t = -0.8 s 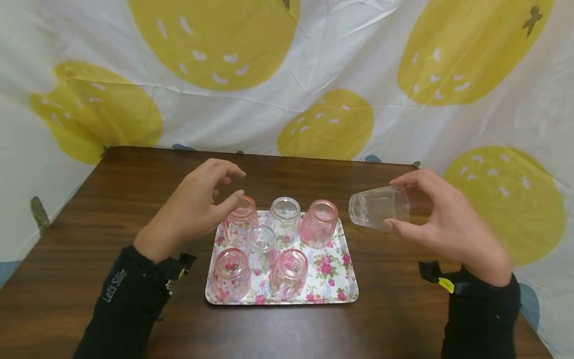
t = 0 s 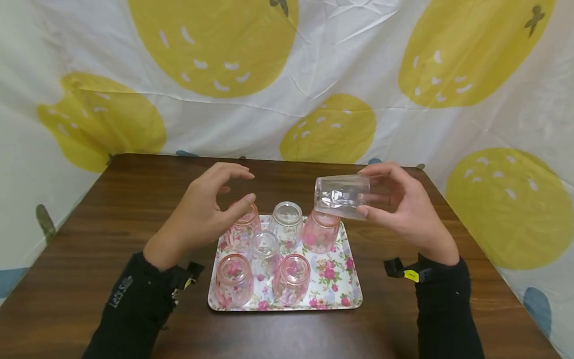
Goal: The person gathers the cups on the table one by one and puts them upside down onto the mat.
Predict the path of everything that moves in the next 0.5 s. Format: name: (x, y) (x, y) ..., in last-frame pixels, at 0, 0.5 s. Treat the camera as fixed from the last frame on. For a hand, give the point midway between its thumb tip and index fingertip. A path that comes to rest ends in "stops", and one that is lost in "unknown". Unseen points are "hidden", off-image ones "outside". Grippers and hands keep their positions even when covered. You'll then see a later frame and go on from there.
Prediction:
clear glass cup: (343, 196) (324, 200)
left hand: (252, 190) (264, 198)
right hand: (350, 191) (332, 195)

